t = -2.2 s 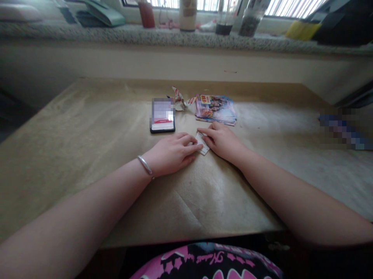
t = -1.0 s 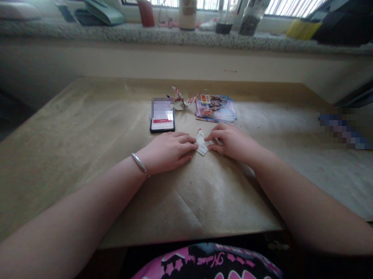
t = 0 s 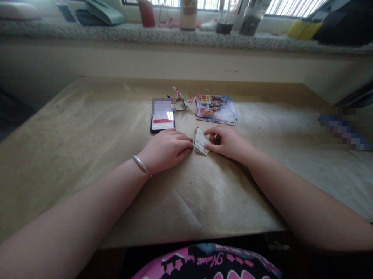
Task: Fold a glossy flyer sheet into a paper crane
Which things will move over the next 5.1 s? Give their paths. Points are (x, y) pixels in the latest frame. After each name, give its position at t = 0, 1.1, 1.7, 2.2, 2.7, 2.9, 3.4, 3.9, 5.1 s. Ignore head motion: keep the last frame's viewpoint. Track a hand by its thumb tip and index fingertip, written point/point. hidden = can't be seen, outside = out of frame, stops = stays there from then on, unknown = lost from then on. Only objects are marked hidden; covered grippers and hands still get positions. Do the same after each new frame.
left hand: (190, 149)/(193, 149) (191, 148)/(191, 140) (192, 145)/(191, 141) (189, 144)/(189, 142) (190, 144)/(190, 142) (190, 143)/(190, 143) (190, 145)/(191, 148) (186, 145)/(189, 148) (189, 149)/(192, 147)
right hand: (205, 147)/(204, 138) (203, 150)/(208, 148) (201, 145)/(204, 146) (201, 146)/(205, 146) (202, 143)/(203, 144) (202, 143)/(200, 144) (203, 146)/(196, 148) (206, 146)/(198, 148) (200, 149)/(199, 141)

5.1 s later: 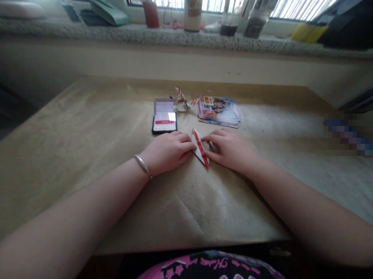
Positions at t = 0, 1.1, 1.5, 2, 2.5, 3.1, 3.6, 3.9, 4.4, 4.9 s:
left hand: (192, 151)/(195, 150) (194, 151)/(196, 150) (192, 151)/(196, 143) (198, 152)/(199, 141) (193, 152)/(196, 139) (193, 147)/(199, 138) (193, 140)/(196, 143) (189, 144)/(196, 148) (193, 149)/(199, 147) (195, 151)/(196, 148)
right hand: (202, 151)/(201, 143) (201, 154)/(201, 142) (201, 155)/(200, 140) (202, 152)/(202, 143) (203, 153)/(202, 143) (202, 150)/(202, 142) (210, 146)/(208, 145) (207, 153)/(202, 149) (208, 149)/(199, 146) (203, 150)/(199, 144)

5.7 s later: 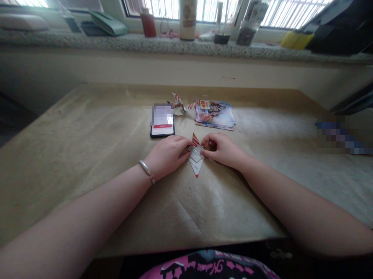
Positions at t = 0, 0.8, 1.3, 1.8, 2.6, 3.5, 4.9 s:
folded glossy flyer sheet: (196, 155) (196, 154) (194, 153) (196, 152) (195, 152) (195, 152) (197, 146)
left hand: (190, 152)/(191, 148) (188, 151)/(190, 150) (191, 151)/(191, 149) (189, 150)/(190, 149) (189, 152)/(191, 154) (186, 155)/(191, 155) (193, 158)/(201, 151)
right hand: (201, 153)/(202, 148) (201, 150)/(203, 151) (199, 151)/(201, 151) (200, 149)/(200, 150) (204, 152)/(198, 155) (210, 152)/(205, 156) (206, 150)/(198, 148)

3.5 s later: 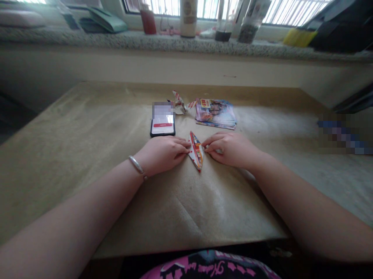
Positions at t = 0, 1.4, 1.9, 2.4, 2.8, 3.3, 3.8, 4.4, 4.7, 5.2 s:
left hand: (186, 154)/(191, 154) (193, 157)/(201, 150) (193, 155)/(198, 151) (192, 153)/(193, 153) (193, 154)/(197, 152) (193, 153)/(196, 148) (192, 152)/(194, 149) (192, 153)/(192, 152) (192, 154)/(193, 152) (193, 156)/(199, 149)
right hand: (210, 151)/(205, 155) (206, 149)/(198, 147) (209, 145)/(204, 145) (213, 145)/(208, 148) (207, 147)/(195, 144) (203, 150)/(196, 147) (201, 152)/(200, 153) (203, 150)/(202, 152) (203, 149)/(202, 151) (203, 147)/(204, 149)

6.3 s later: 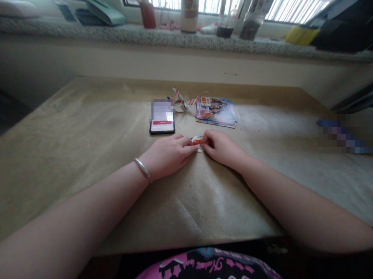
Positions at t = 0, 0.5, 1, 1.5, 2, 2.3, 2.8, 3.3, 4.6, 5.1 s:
left hand: (191, 154)/(196, 150) (189, 155)/(197, 149) (187, 154)/(196, 149) (187, 154)/(193, 151) (187, 153)/(189, 154) (192, 153)/(192, 150) (192, 154)/(196, 150) (192, 152)/(190, 153) (195, 156)/(198, 146) (190, 149)/(196, 147)
right hand: (204, 146)/(205, 147) (204, 146)/(200, 149) (206, 146)/(201, 148) (210, 146)/(204, 149) (215, 146)/(209, 150) (211, 148)/(206, 148) (207, 149)/(204, 151) (213, 147)/(207, 149) (203, 151)/(198, 152) (202, 150)/(197, 148)

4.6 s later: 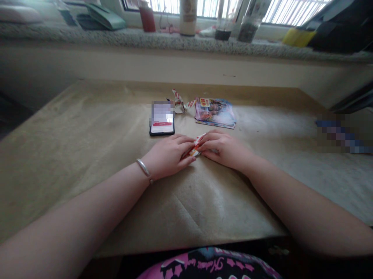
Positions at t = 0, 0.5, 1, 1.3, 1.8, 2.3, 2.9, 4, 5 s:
left hand: (195, 157)/(197, 147) (190, 150)/(195, 148) (191, 150)/(187, 150) (191, 150)/(186, 149) (191, 151)/(187, 151) (192, 153)/(192, 153) (194, 157)/(199, 152) (197, 156)/(195, 154) (193, 157)/(196, 153)

